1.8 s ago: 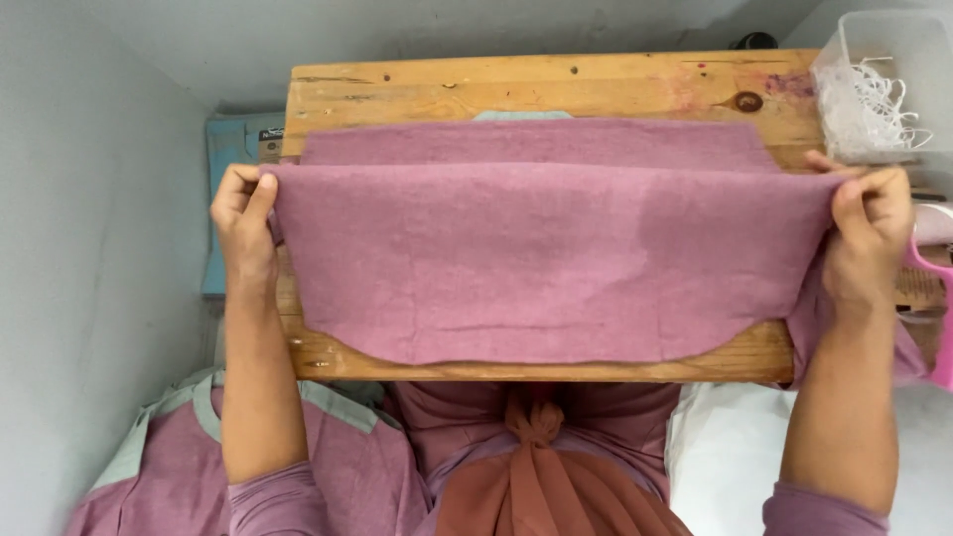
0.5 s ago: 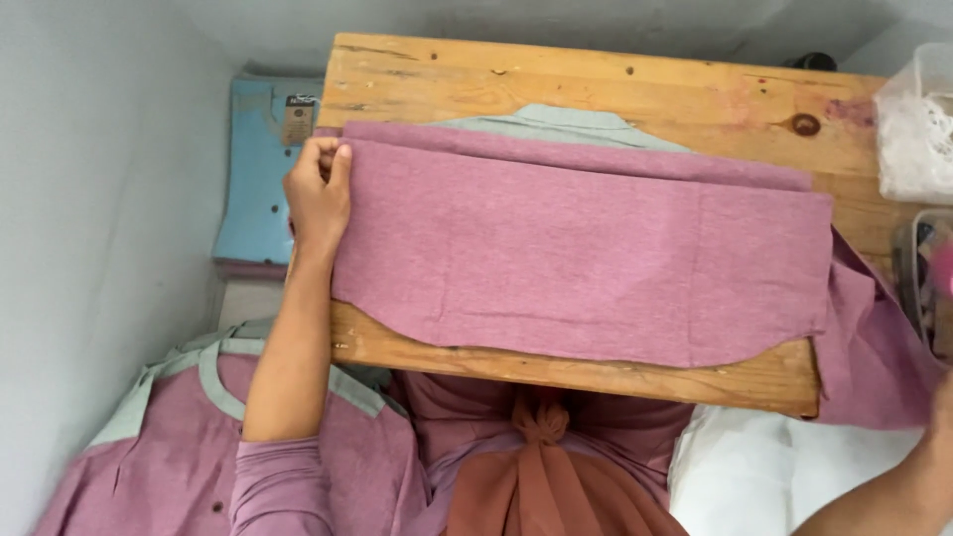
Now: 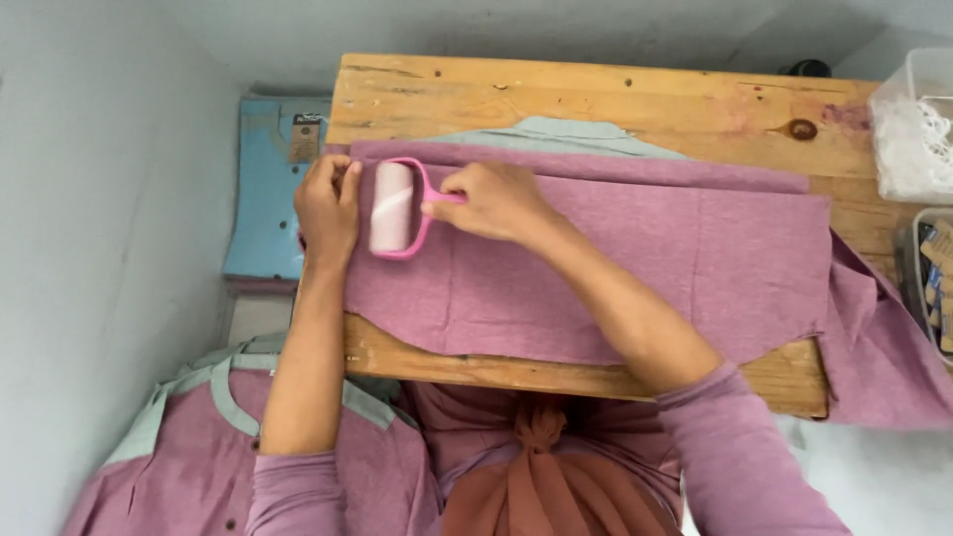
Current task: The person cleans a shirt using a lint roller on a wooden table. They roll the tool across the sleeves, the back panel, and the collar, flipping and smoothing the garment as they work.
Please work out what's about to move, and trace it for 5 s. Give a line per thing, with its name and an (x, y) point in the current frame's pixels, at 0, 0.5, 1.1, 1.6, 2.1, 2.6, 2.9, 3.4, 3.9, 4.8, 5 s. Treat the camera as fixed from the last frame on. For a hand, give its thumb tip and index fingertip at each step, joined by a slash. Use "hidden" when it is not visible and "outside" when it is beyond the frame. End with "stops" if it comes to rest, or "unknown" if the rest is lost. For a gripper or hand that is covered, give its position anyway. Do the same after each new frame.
pink lint roller: (408, 207) (833, 268) (523, 297) (716, 292) (760, 273) (617, 197) (839, 244) (659, 267) (665, 247) (571, 218) (548, 219)
left hand: (358, 166)/(351, 167) (359, 162)/(355, 169) (357, 167)/(351, 161) (360, 162)/(353, 159) (361, 164)/(355, 159) (358, 163)/(350, 157) (358, 164)/(350, 159) (360, 166)/(347, 159) (329, 163)/(326, 150) (341, 154)/(349, 159) (358, 160)/(361, 168)
right hand: (424, 217)/(452, 221) (876, 268)/(881, 288) (542, 296)/(550, 315) (751, 297)/(741, 304) (794, 277)/(786, 292) (645, 189)/(640, 212) (874, 230)/(872, 256) (695, 271)/(681, 264) (715, 279)/(693, 246) (613, 216)/(597, 214) (593, 215)/(572, 225)

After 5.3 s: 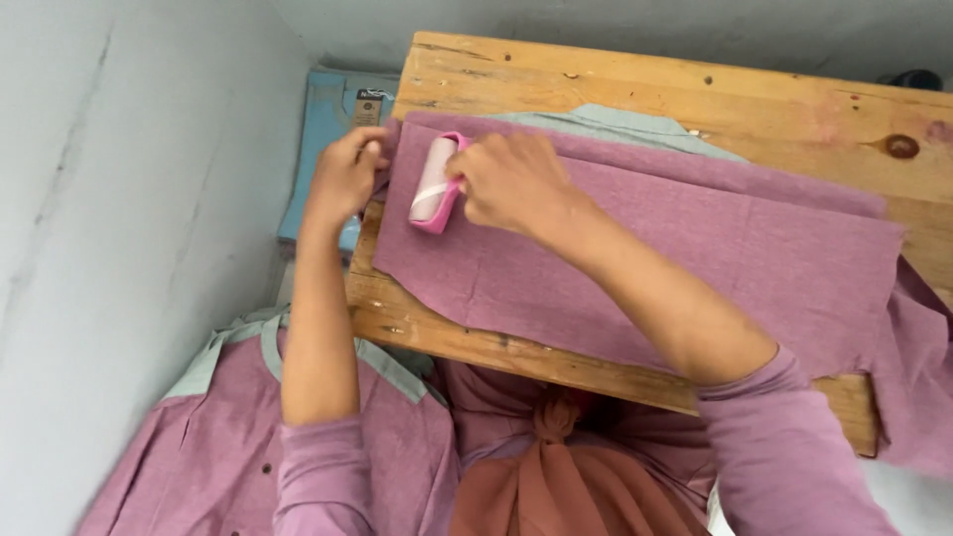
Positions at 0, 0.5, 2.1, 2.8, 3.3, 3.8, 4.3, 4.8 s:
pink lint roller: (441, 183) (665, 182) (474, 266) (387, 240) (674, 260) (689, 187) (795, 278) (775, 276)
left hand: (371, 147)/(387, 135) (701, 364)/(704, 272) unknown
right hand: (486, 183)/(480, 200) (740, 206)/(699, 162) (530, 286)/(499, 264) (440, 258)/(411, 240) (747, 298)/(697, 266) (733, 236)/(715, 223) (798, 332)/(769, 320) (792, 330)/(766, 318)

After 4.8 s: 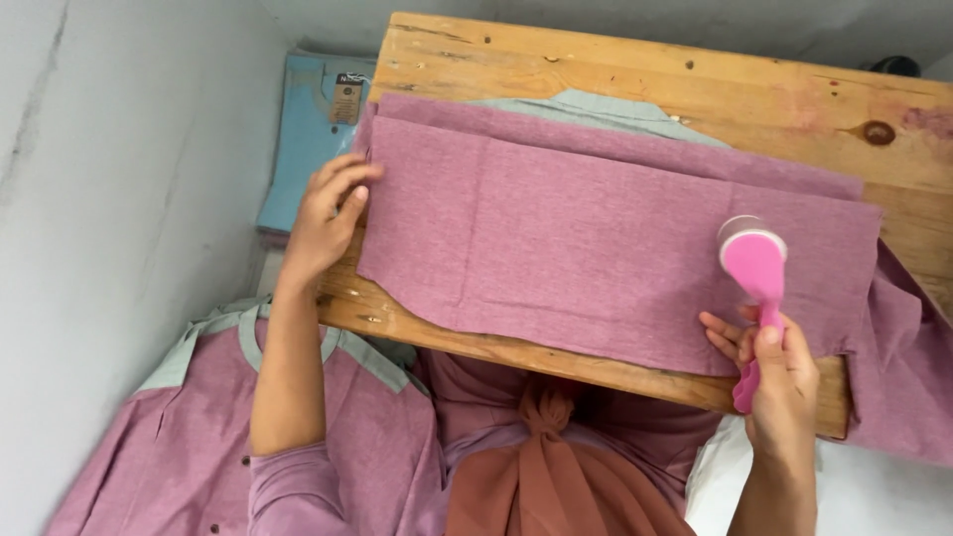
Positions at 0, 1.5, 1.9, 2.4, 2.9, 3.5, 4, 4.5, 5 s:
pink lint roller: (756, 271) (577, 302) (339, 238) (600, 188) (578, 172) (601, 233) (606, 282) (734, 235) (552, 184)
left hand: (360, 185)/(365, 166) (705, 403)/(734, 390) (691, 432)/(721, 408) (401, 111)/(398, 111) (431, 112)/(406, 124) (405, 93)/(395, 115) (406, 94)/(399, 109) (404, 89)/(396, 105) (409, 100)/(392, 109)
right hand: (772, 325)/(746, 313) (619, 325)/(586, 291) (410, 263)/(397, 249) (638, 199)/(618, 178) (612, 179)/(602, 154) (661, 247)/(625, 228) (664, 299)/(636, 276) (802, 264)/(760, 228) (591, 192)/(579, 173)

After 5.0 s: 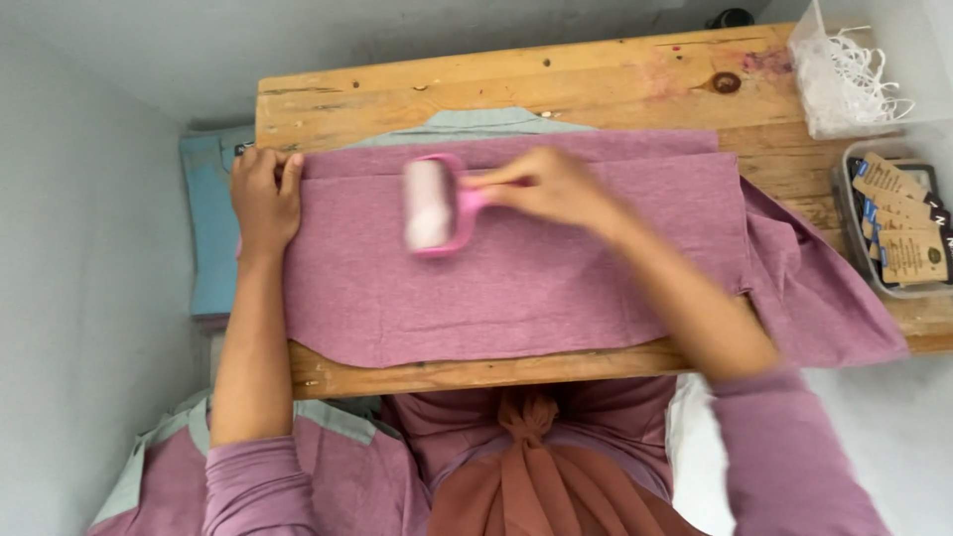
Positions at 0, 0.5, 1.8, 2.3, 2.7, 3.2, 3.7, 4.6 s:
mauve shirt with grey collar: (518, 246) (518, 246) (518, 246) (518, 246) (518, 246) (518, 246) (518, 246) (503, 317)
pink lint roller: (444, 204) (754, 194) (611, 133) (697, 284) (668, 138) (755, 241) (743, 112) (939, 227)
left hand: (300, 156)/(287, 169) (296, 152)/(289, 170) (308, 151)/(294, 167) (302, 152)/(294, 166) (302, 151)/(294, 168) (300, 155)/(293, 168) (301, 159)/(291, 171) (369, 379)/(380, 385)
right hand: (480, 203)/(467, 187) (796, 199)/(770, 187) (629, 190)/(617, 153) (723, 354)/(708, 294) (687, 194)/(672, 149) (771, 307)/(755, 257) (754, 171)/(767, 123) (788, 279)/(776, 266)

